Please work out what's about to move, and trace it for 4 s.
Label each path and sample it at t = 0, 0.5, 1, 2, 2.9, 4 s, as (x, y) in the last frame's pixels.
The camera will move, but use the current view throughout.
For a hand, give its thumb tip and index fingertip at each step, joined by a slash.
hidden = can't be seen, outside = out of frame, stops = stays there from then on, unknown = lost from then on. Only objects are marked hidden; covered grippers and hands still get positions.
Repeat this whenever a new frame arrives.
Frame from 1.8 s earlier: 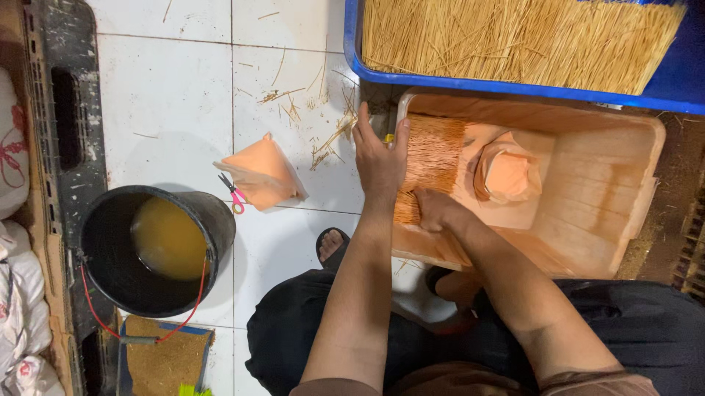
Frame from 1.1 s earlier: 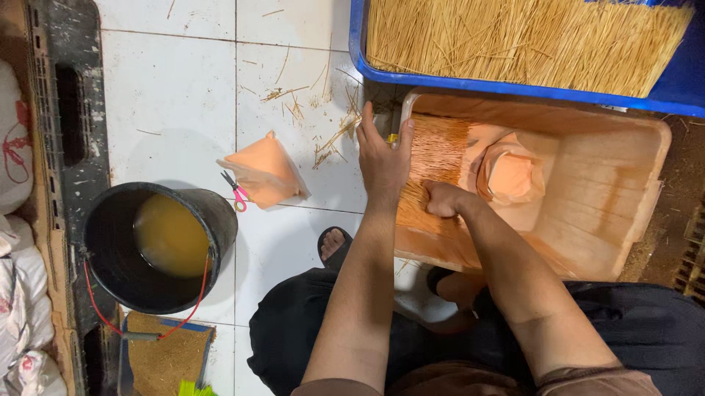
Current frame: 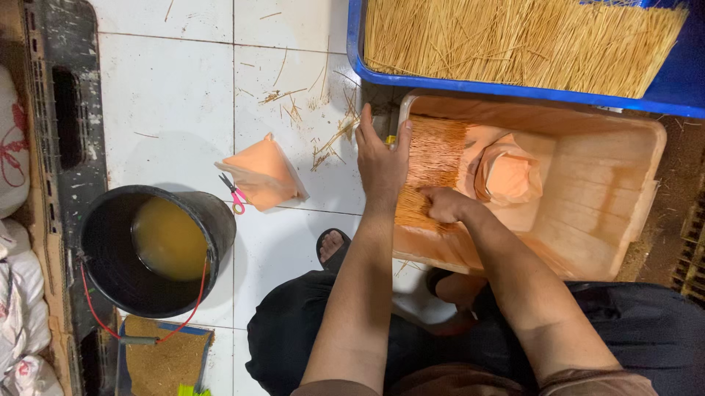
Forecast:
right hand: (426, 212)/(419, 195) (435, 194)/(421, 172) (437, 177)/(430, 174) (472, 164)/(461, 174) (482, 161)/(463, 168) (467, 131)/(472, 128)

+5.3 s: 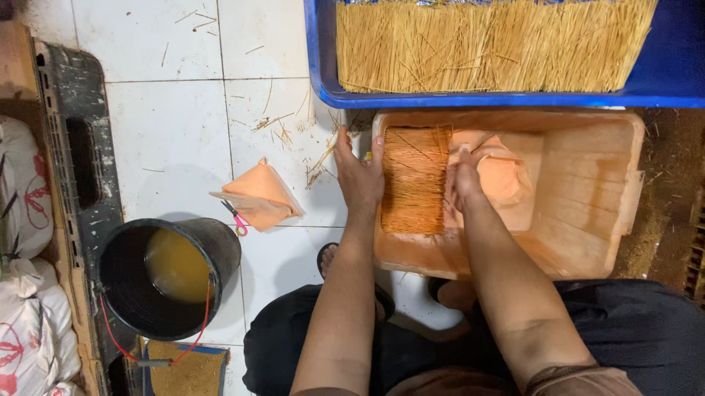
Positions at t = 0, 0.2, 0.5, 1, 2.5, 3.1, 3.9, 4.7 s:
left hand: (380, 138)/(341, 127) (380, 139)/(341, 127) (379, 139)/(339, 127) (380, 136)/(341, 125) (382, 138)/(342, 127) (384, 136)/(341, 123) (379, 196)/(344, 142) (400, 185)/(371, 116)
right hand: (457, 148)/(450, 158) (457, 161)/(459, 164) (490, 183)/(494, 177) (468, 185)/(456, 176) (461, 134)/(457, 140) (459, 167)/(476, 153) (480, 179)/(477, 167) (410, 182)/(407, 176)

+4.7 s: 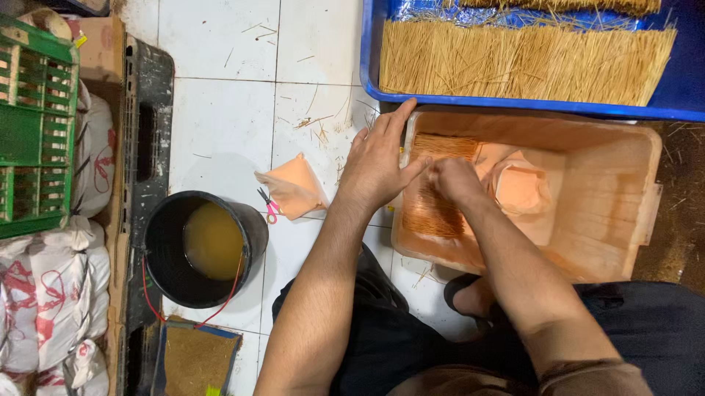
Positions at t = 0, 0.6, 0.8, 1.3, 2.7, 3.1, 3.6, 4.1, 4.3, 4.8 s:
bundle of plain yellow sticks: hidden outside outside outside (466, 7) (469, 20) (479, 9) (507, 105) (508, 26) outside
left hand: (428, 160)/(409, 99) (405, 167)/(377, 113) (402, 168)/(375, 118) (426, 110)/(391, 65) (451, 5)/(416, 7) outside/(428, 18) outside/(445, 7) (513, 103)/(494, 93) (507, 36)/(483, 16) outside
right hand: (433, 180)/(430, 176) (485, 173)/(491, 145) (485, 180)/(492, 148) (529, 100)/(551, 73) (477, 16)/(503, 21) (462, 12)/(497, 30) outside/(510, 27) (511, 136)/(507, 135) (506, 50)/(516, 47) outside/(512, 4)

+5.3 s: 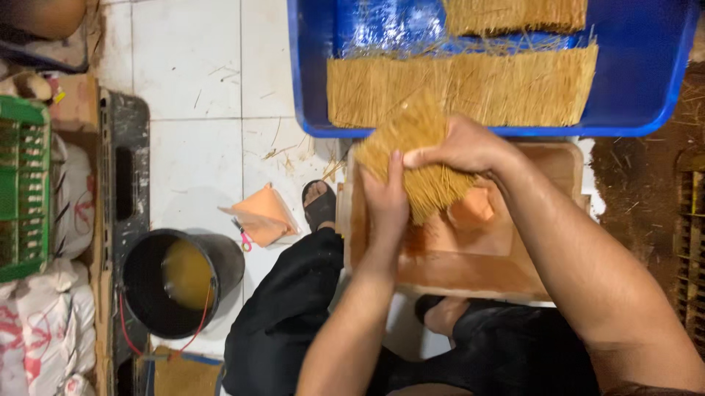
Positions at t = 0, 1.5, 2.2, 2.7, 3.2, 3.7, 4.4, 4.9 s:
bundle of plain yellow sticks: (416, 156) (406, 229) (390, 200) (373, 199) (373, 200) (363, 200) (362, 204) (368, 202)
left hand: (395, 152)/(376, 137) (393, 213)/(375, 201) (398, 214)/(395, 176) (405, 189)/(397, 151) (383, 190)/(377, 161) stops
right hand: (409, 166)/(411, 138) (414, 240)/(415, 228) (411, 248)/(407, 238) (413, 215)/(416, 198) (415, 185)/(421, 168) (413, 179)/(414, 161) (411, 186)/(412, 179) (415, 179)/(412, 172)

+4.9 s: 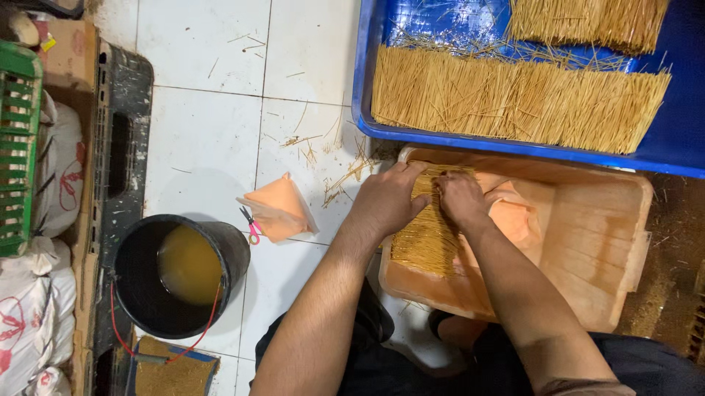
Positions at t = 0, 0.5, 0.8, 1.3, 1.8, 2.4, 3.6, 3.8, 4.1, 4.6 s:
bundle of plain yellow sticks: (430, 220) (433, 219) (433, 220) (437, 220) (433, 218) (431, 230) (446, 237) (447, 241) (447, 241) (433, 223)
left hand: (428, 203)/(422, 166) (429, 203)/(421, 167) (431, 205)/(422, 169) (430, 204)/(422, 169) (435, 205)/(425, 168) (433, 206)/(424, 167) (405, 274)/(396, 233) (407, 286)/(399, 244) (454, 274)/(447, 228) (421, 262)/(417, 214)
right hand: (440, 189)/(437, 181) (454, 181)/(460, 178) (442, 193)/(442, 186) (499, 163)/(489, 177) (489, 166)/(475, 180) (485, 194)/(473, 206) (464, 217)/(463, 222) (459, 220)/(479, 210) (484, 207)/(486, 201) (481, 211)/(484, 201)

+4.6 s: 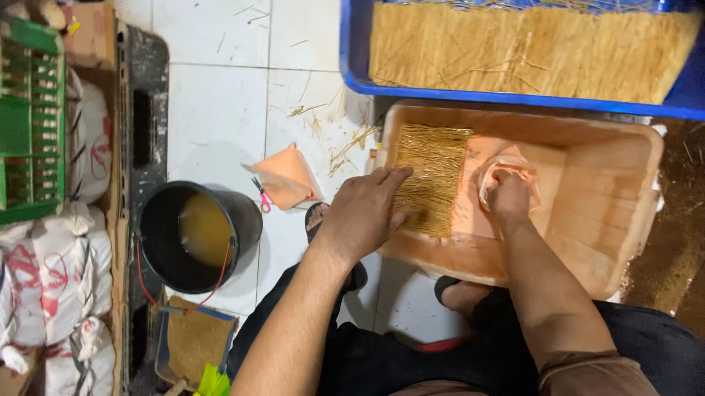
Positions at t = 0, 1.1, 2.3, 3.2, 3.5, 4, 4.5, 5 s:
left hand: (412, 214)/(407, 165) (414, 202)/(406, 162) (417, 197)/(411, 159) (424, 188)/(417, 144) (413, 191)/(409, 151) (386, 194)/(388, 190) (385, 199)/(386, 201) (380, 200)/(383, 199)
right hand: (490, 179)/(493, 169) (456, 190)/(455, 187) (502, 181)/(509, 165) (462, 197)/(457, 187) (458, 190)/(452, 190) (426, 189)/(423, 175) (427, 195)/(424, 189) (442, 187)/(442, 177)

